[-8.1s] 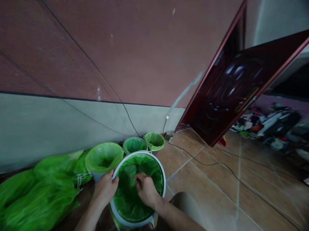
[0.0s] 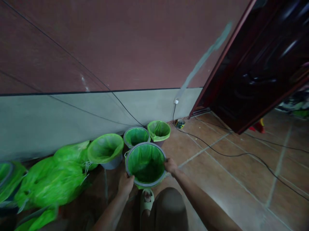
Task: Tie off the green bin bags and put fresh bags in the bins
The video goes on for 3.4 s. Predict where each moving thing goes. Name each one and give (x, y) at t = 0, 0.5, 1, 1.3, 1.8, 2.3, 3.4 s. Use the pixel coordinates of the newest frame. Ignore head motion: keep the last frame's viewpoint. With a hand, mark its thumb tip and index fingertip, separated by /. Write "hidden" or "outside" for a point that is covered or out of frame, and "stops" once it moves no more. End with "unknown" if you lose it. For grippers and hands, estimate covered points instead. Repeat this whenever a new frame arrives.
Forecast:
grey-rimmed blue bin with green bag: (146, 165) (172, 155) (176, 152) (176, 152) (176, 152) (176, 152) hidden
grey-rimmed blue bin with green bag: (7, 182) (7, 182) (7, 182) (7, 182) (7, 182) (7, 182) (11, 187)
left hand: (136, 176)/(133, 175) (163, 158)/(161, 156) (162, 161)/(160, 160) (149, 163)/(148, 163) (86, 171)/(88, 166) outside outside
right hand: (163, 165)/(164, 167) (185, 161)/(184, 163) (181, 160)/(181, 163) (179, 161)/(177, 163) (172, 179)/(172, 180) (108, 175)/(107, 174) (5, 184)/(8, 182)

